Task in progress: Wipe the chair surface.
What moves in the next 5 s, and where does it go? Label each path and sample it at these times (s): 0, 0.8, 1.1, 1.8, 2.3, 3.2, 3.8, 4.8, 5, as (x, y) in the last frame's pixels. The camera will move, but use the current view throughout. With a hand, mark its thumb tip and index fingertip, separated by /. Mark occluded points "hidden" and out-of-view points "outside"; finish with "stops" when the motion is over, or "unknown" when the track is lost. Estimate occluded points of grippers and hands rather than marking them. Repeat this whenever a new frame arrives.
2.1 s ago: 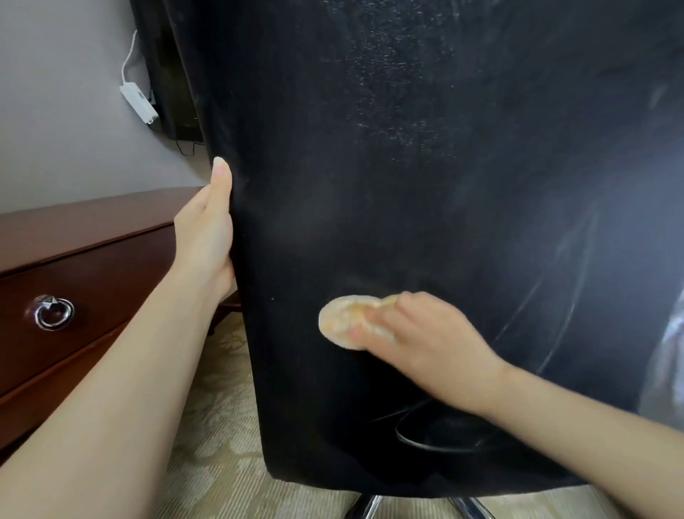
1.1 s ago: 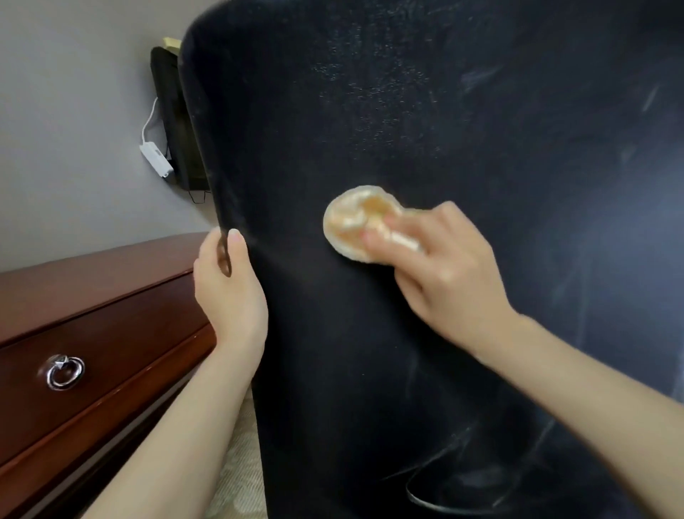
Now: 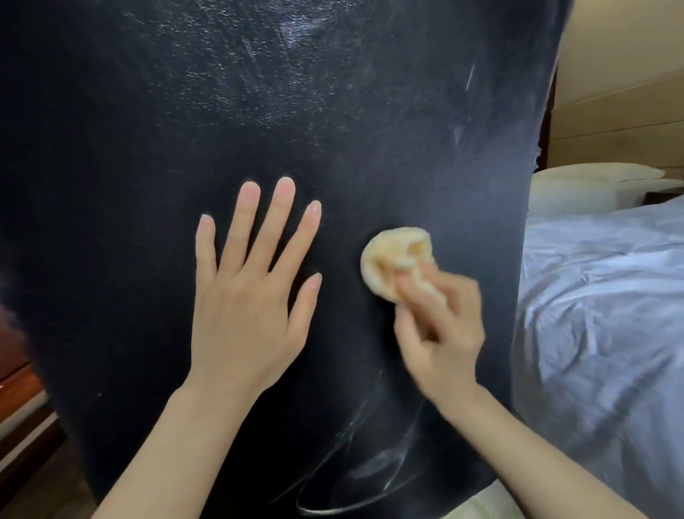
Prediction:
pale yellow cleaning cloth: (398, 263) (500, 128) (493, 78) (544, 183) (422, 349) (438, 367) (571, 482) (555, 480) (551, 474)
black leather swivel chair: (294, 246) (284, 250) (291, 242) (304, 228) (312, 224) (311, 235) (366, 278) stops
left hand: (309, 267)/(304, 199) (374, 200)/(348, 144) (400, 191)/(395, 116) (407, 194)/(415, 113) (421, 210)/(433, 132) (416, 263)/(431, 200) (522, 409)/(533, 396) (502, 434)/(512, 436) (496, 429)/(504, 424)
right hand: (407, 308)/(398, 285) (516, 151)/(517, 106) (489, 124)/(491, 83) (534, 203)/(531, 193) (435, 374)/(420, 348) (457, 404)/(436, 382) (569, 454)/(546, 443) (634, 468)/(641, 466) (595, 509)/(596, 479)

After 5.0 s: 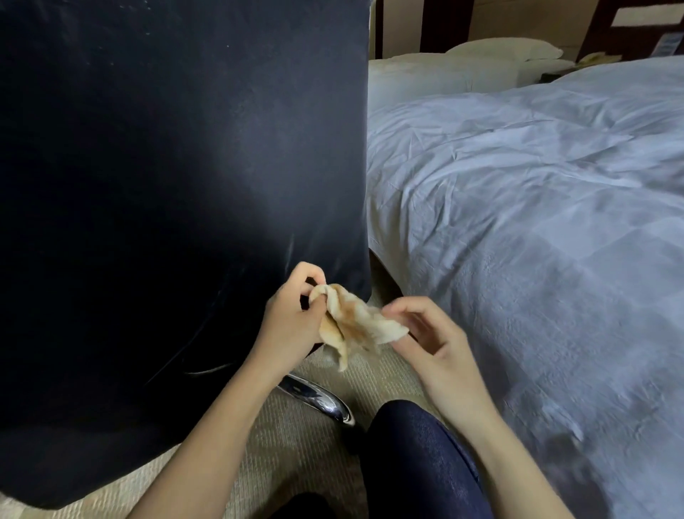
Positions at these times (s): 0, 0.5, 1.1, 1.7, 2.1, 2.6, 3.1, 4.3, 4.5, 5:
pale yellow cleaning cloth: (355, 321) (361, 327) (296, 255) (336, 181) (307, 294) (360, 223) (323, 303) (273, 311) (251, 319) (281, 275)
black leather swivel chair: (171, 150) (171, 150) (118, 125) (124, 125) (127, 126) (133, 112) (157, 120) (153, 158) (129, 166) (118, 168)
left hand: (325, 293)/(329, 288) (327, 315)/(332, 299) (230, 295)/(230, 237) (218, 291)/(226, 237) (213, 297)/(226, 235) (267, 291)/(278, 229) (260, 285)/(276, 226) (256, 295)/(270, 249) (162, 362)/(151, 299) (156, 402)/(20, 377)
right hand: (375, 340)/(380, 319) (350, 342)/(371, 318) (271, 273)/(283, 260) (321, 189)/(340, 183) (289, 315)/(308, 307) (357, 227)/(373, 214) (304, 314)/(319, 307) (235, 338)/(236, 324) (237, 329)/(246, 331) (268, 289)/(274, 275)

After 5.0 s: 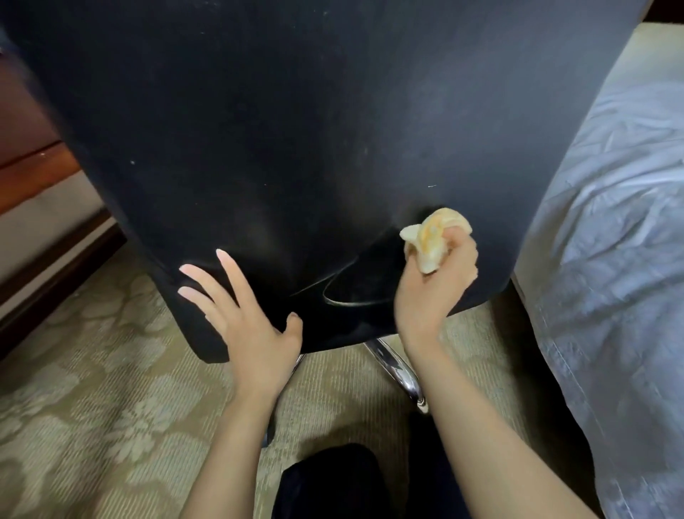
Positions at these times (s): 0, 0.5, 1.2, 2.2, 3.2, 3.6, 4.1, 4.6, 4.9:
pale yellow cleaning cloth: (435, 238) (339, 277) (385, 296) (439, 307) (491, 257) (385, 268) (211, 255) (176, 261) (240, 318)
black leather swivel chair: (326, 91) (326, 92) (326, 105) (327, 119) (331, 105) (332, 112) (331, 107) (301, 116) (304, 112)
left hand: (290, 311)/(215, 251) (268, 326)/(217, 251) (263, 328)/(219, 251) (253, 336)/(221, 255) (234, 341)/(165, 302) (241, 349)/(168, 305) (228, 360)/(173, 306) (235, 373)/(191, 331) (244, 376)/(190, 343)
right hand: (415, 248)/(430, 236) (343, 290)/(328, 275) (365, 311)/(370, 299) (419, 321)/(433, 311) (478, 269)/(497, 250) (370, 289)/(370, 281) (213, 280)/(181, 283) (191, 302)/(157, 301) (265, 355)/(231, 356)

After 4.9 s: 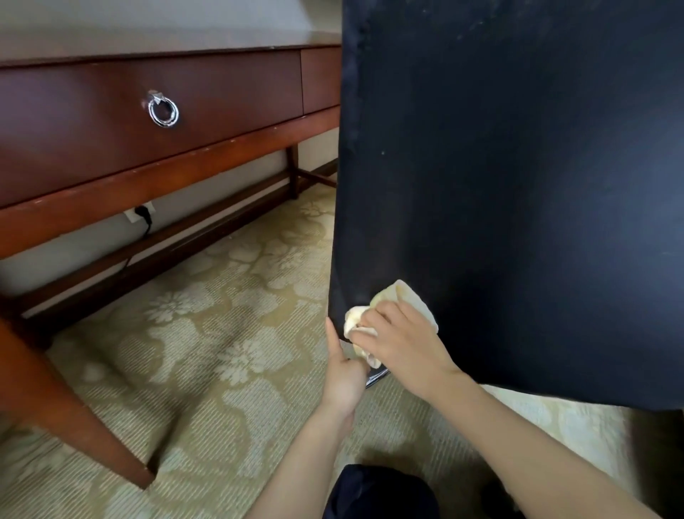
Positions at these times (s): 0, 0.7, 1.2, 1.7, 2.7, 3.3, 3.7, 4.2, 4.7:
pale yellow cleaning cloth: (381, 310) (380, 2) (350, 231) (376, 330) (409, 339) (402, 348) (540, 400) (668, 417) (655, 297)
black leather swivel chair: (524, 139) (550, 131) (525, 137) (515, 148) (509, 167) (512, 178) (525, 175) (530, 168) (540, 146)
left hand: (368, 363)/(331, 313) (364, 335)/(343, 308) (358, 374)/(336, 338) (363, 404)/(371, 357) (350, 376)/(368, 348) (331, 359)/(367, 342) (340, 362)/(367, 343) (446, 402)/(428, 374) (456, 357)/(432, 357)
right hand: (390, 352)/(363, 340) (392, 44)/outside (351, 265)/(326, 254) (379, 366)/(364, 360) (400, 360)/(380, 350) (406, 368)/(387, 363) (551, 420)/(534, 410) (659, 423)/(680, 423) (654, 285)/(676, 283)

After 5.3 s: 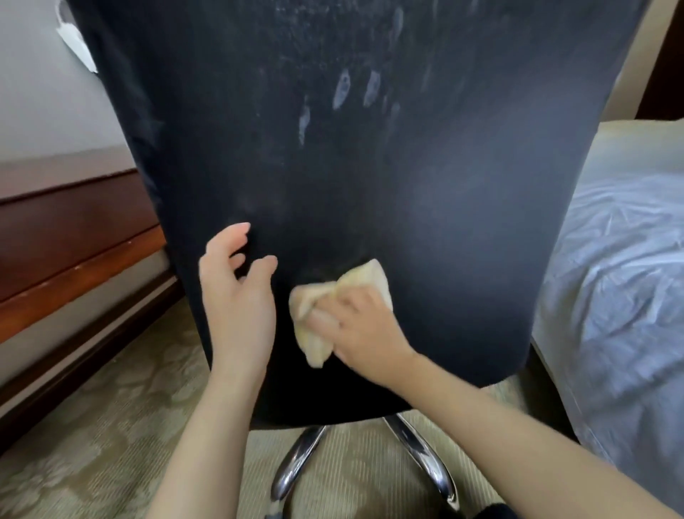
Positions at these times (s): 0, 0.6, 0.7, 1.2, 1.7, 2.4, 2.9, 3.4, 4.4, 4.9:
pale yellow cleaning cloth: (331, 300) (366, 222) (356, 151) (273, 207) (282, 260) (132, 61) outside outside outside outside
black leather swivel chair: (363, 182) (366, 167) (373, 161) (366, 157) (364, 176) (294, 147) (268, 21) outside outside outside
left hand: (262, 258)/(242, 220) (257, 256)/(170, 231) (259, 258)/(172, 228) (201, 240)/(163, 219) (158, 191)/(147, 186) (96, 158)/(157, 145) unknown
right hand: (333, 329)/(314, 325) (369, 224)/(353, 211) (347, 165)/(344, 135) (279, 236)/(255, 226) (289, 281)/(275, 279) (129, 86)/(111, 93) unknown

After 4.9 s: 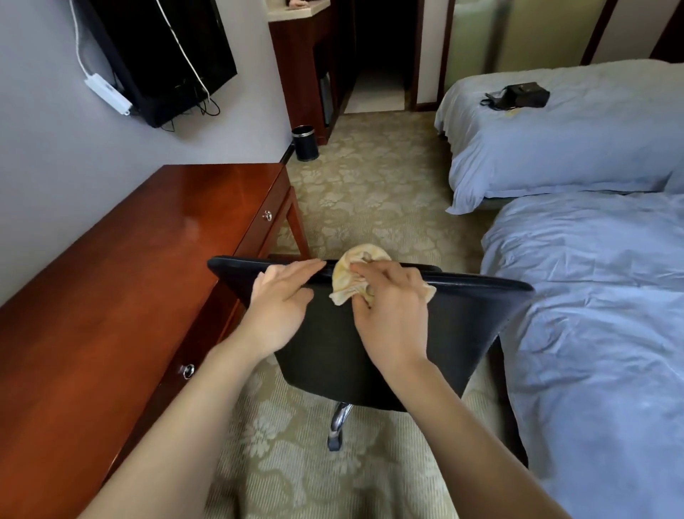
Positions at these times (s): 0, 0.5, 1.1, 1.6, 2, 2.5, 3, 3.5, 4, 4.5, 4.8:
pale yellow cleaning cloth: (363, 272) (269, 249) (428, 281) (507, 337) (516, 323) (515, 271) (374, 261) (328, 267) (404, 257) (334, 296) (339, 318)
black leather swivel chair: (369, 337) (350, 326) (375, 337) (443, 337) (458, 347) (427, 342) (365, 338) (356, 349) (377, 339) (411, 332) (424, 329)
left hand: (306, 283)/(320, 251) (245, 269)/(259, 246) (413, 273)/(415, 250) (474, 275)/(478, 267) (478, 284)/(477, 266) (445, 276)/(444, 253) (261, 269)/(260, 252) (278, 281)/(271, 252) (271, 285)/(283, 273) (282, 288)/(316, 299) (277, 307)/(315, 307)
right hand: (358, 302)/(355, 267) (263, 264)/(254, 243) (438, 300)/(435, 271) (510, 335)/(520, 324) (523, 319)/(530, 301) (515, 283)/(502, 262) (382, 279)/(368, 257) (341, 289)/(325, 261) (409, 275)/(395, 258) (334, 328)/(319, 303) (333, 344)/(322, 341)

